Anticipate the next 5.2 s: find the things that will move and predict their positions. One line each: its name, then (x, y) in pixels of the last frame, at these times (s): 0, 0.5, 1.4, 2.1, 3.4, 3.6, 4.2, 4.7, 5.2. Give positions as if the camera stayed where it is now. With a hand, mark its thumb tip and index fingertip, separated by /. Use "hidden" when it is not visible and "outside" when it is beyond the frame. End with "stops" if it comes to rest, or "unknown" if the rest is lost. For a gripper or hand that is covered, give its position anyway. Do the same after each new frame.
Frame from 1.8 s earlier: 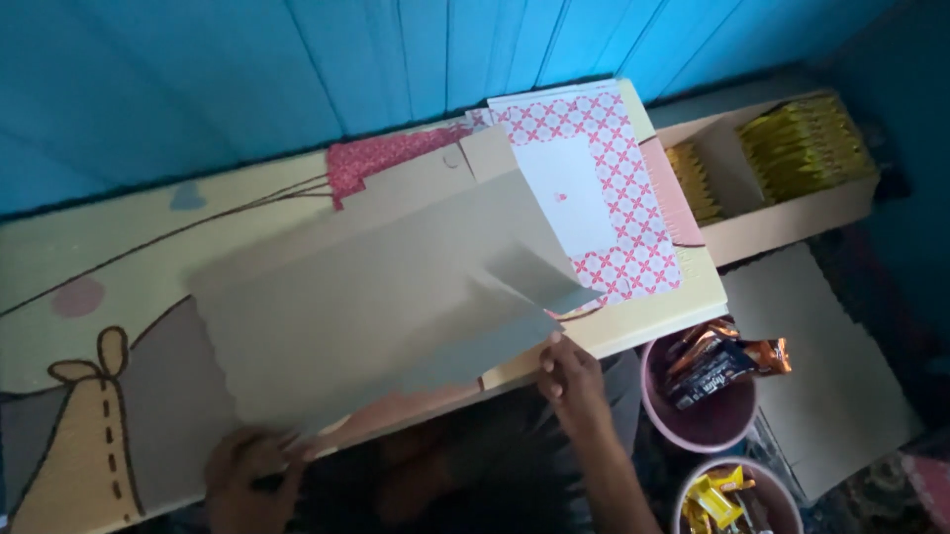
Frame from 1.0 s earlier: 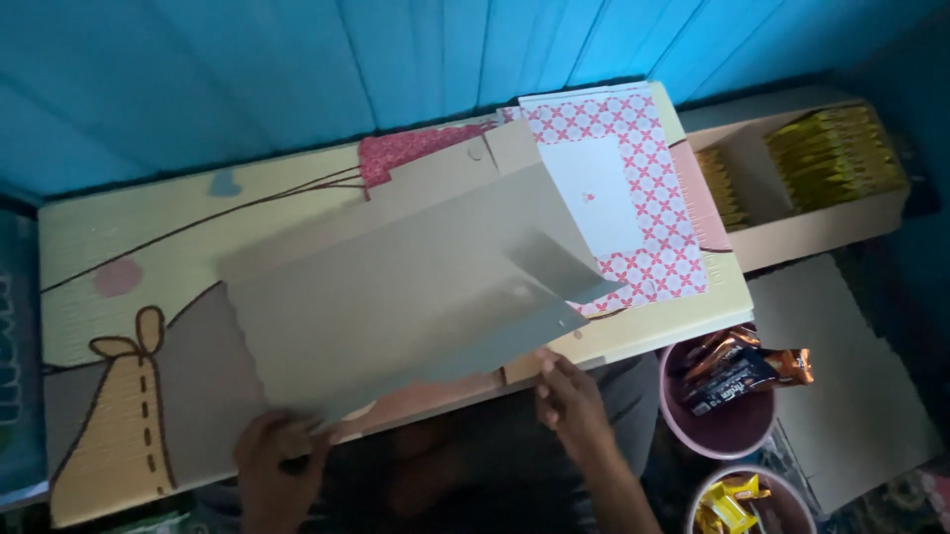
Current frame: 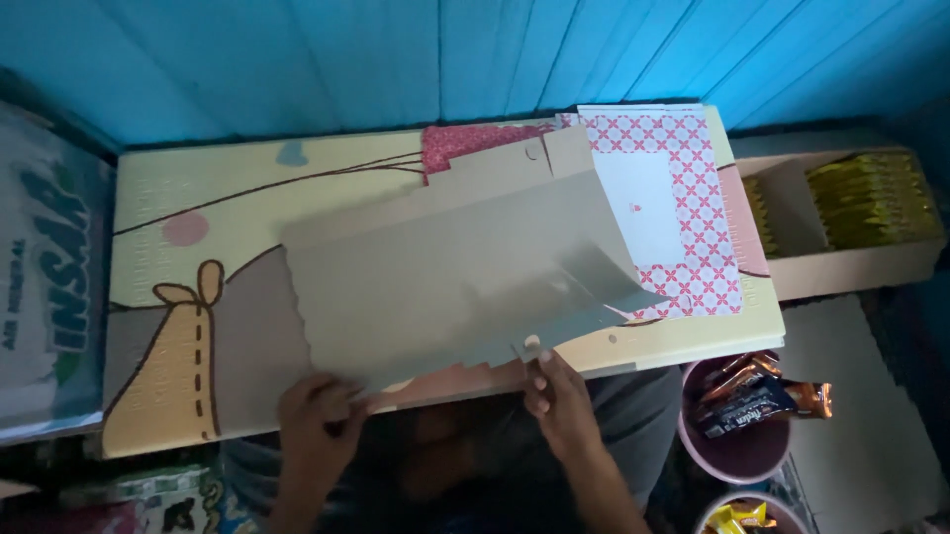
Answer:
flat cardboard box blank with pink printed underside: (463, 270) (463, 270) (460, 278) (460, 281) stops
left hand: (366, 409)/(354, 390) (361, 404)/(352, 388) (356, 427)/(343, 394) (355, 426)/(353, 400) (338, 427)/(340, 410) (334, 415)/(339, 402) (333, 403)/(337, 394) (332, 407)/(339, 398) (331, 416)/(337, 410)
right hand: (549, 356)/(534, 357) (509, 389)/(502, 399) (396, 406)/(385, 401) (396, 405)/(383, 405) (383, 406)/(374, 388) (387, 406)/(378, 392) stops

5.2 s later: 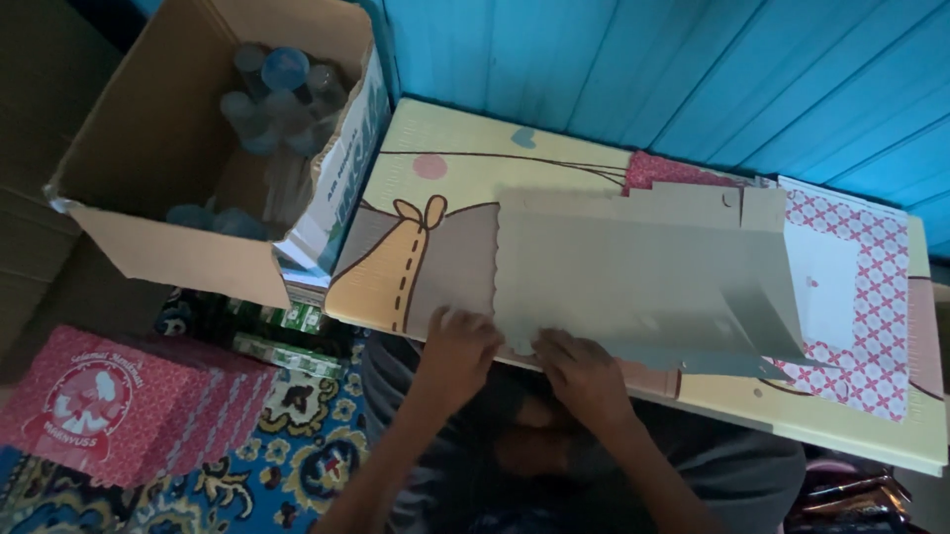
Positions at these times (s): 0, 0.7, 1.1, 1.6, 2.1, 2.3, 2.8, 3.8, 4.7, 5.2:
left hand: (497, 343)/(500, 341) (499, 327)/(504, 326) (494, 350)/(499, 346) (502, 337)/(505, 336) (502, 330)/(507, 318) (503, 330)/(508, 321) (498, 347)/(506, 341) (501, 335)/(508, 323) (591, 382)/(587, 320) (581, 376)/(585, 317)
right hand: (539, 356)/(538, 343) (541, 359)/(541, 347) (539, 358)/(537, 344) (539, 358)/(540, 346) (537, 358)/(537, 346) (538, 355)/(538, 345) (545, 335)/(543, 331) (562, 354)/(563, 335) (623, 380)/(662, 341) (622, 351)/(657, 307)

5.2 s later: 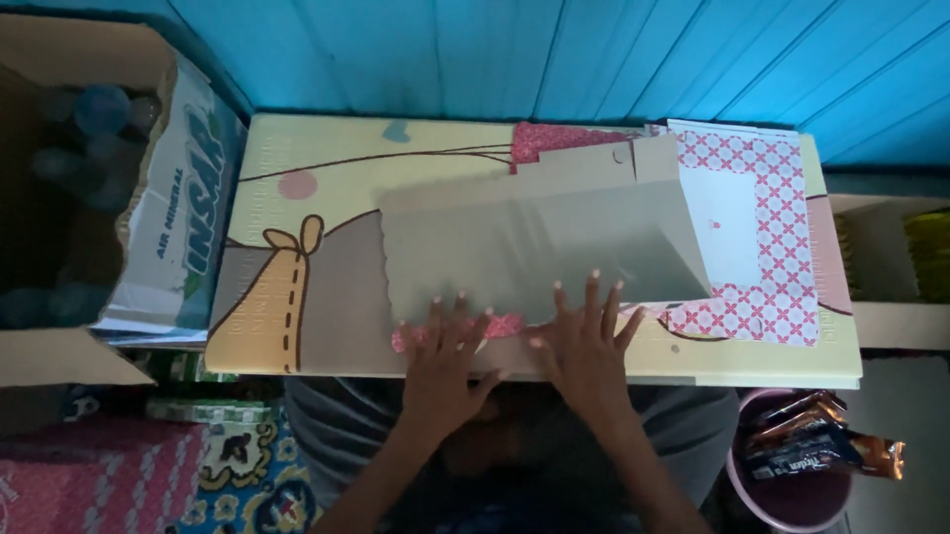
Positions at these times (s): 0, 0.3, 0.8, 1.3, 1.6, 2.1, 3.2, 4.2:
flat cardboard box blank with pink printed underside: (542, 248) (544, 247) (548, 254) (543, 263) (537, 282) (546, 292) (556, 310) (549, 299)
left hand: (500, 374)/(489, 315) (506, 374)/(492, 312) (499, 394)/(485, 344) (491, 404)/(475, 361) (495, 405)/(478, 369) (470, 436)/(442, 399) (392, 274)/(377, 277) (386, 282)/(378, 279)
right hand: (534, 340)/(557, 289) (533, 323)/(550, 273) (550, 378)/(569, 333) (546, 391)/(571, 342) (489, 330)/(488, 278) (422, 275)/(419, 227) (410, 284)/(405, 241) (408, 297)/(391, 243)

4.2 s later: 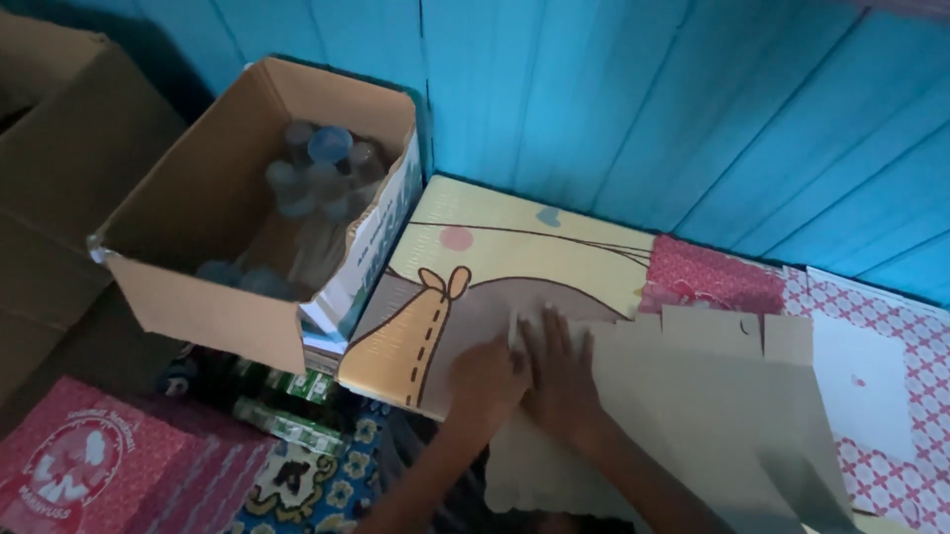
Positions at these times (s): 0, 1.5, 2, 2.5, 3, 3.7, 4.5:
left hand: (517, 356)/(507, 351) (511, 438)/(503, 424) (522, 435)/(515, 421) (518, 469)/(517, 444) (529, 475)/(521, 463) (512, 422)/(508, 410) (500, 361)/(504, 352)
right hand: (525, 375)/(524, 321) (532, 371)/(538, 321) (530, 397)/(544, 349) (527, 397)/(541, 349) (531, 399)/(541, 349) (527, 397)/(539, 348) (528, 386)/(538, 337)

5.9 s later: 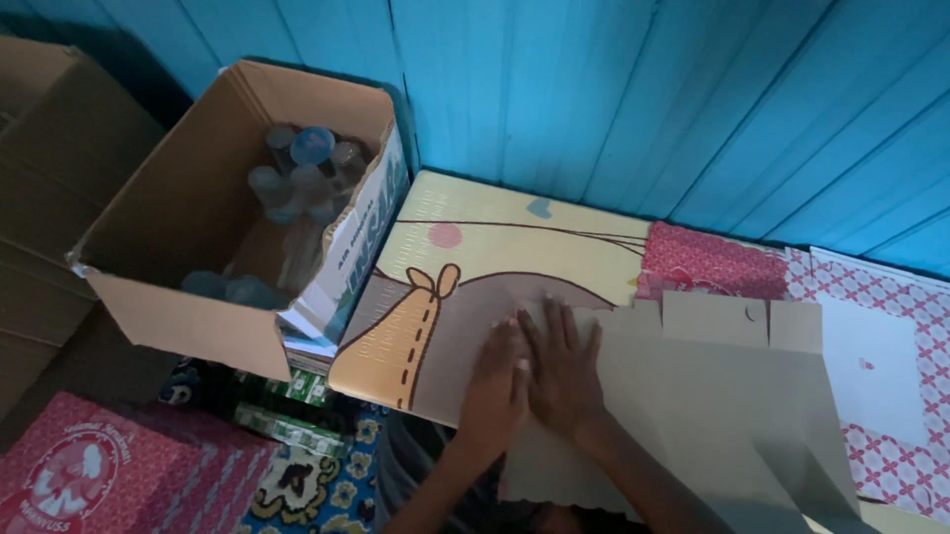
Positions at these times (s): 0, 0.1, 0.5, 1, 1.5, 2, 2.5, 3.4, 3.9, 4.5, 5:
left hand: (525, 371)/(518, 325) (543, 374)/(523, 322) (564, 382)/(527, 326) (556, 379)/(524, 323) (503, 373)/(513, 332) (537, 390)/(522, 339) (498, 389)/(503, 344) (495, 421)/(512, 368) (455, 431)/(490, 380) (530, 481)/(523, 409) (529, 486)/(517, 408)
right hand: (524, 368)/(525, 312) (523, 372)/(525, 313) (525, 368)/(527, 315) (522, 368)/(528, 312) (525, 385)/(530, 331) (521, 403)/(528, 340) (521, 397)/(522, 333) (514, 410)/(522, 356) (520, 411)/(525, 359) (514, 457)/(523, 394) (511, 452)/(521, 393)

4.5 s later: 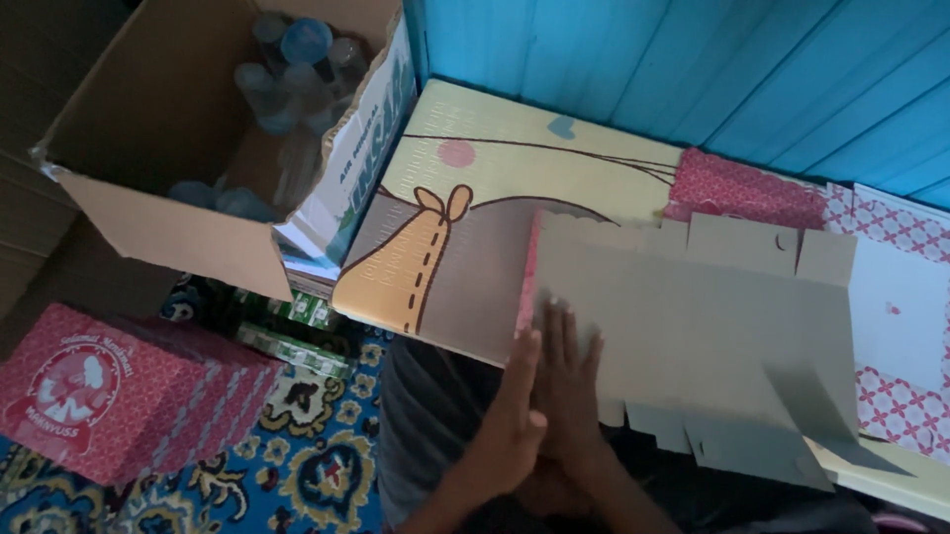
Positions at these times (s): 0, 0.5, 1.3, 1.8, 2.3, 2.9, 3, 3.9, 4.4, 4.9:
flat cardboard box blank with pink printed underside: (689, 338) (688, 340) (687, 338) (686, 328) (684, 324) stops
left hand: (538, 409)/(533, 338) (540, 414)/(527, 336) (535, 395)/(516, 329) (510, 392)/(498, 314) (540, 322)/(516, 260) (564, 316)/(541, 256) (551, 302)/(529, 250) (582, 291)/(550, 234) (586, 294)/(554, 232) (570, 296)/(542, 240)
right hand: (515, 386)/(528, 325) (512, 381)/(525, 324) (510, 375)/(525, 315) (530, 354)/(531, 293) (519, 300)/(526, 242) (516, 301)/(522, 243) (520, 302)/(526, 238) (526, 277)/(533, 222) stops

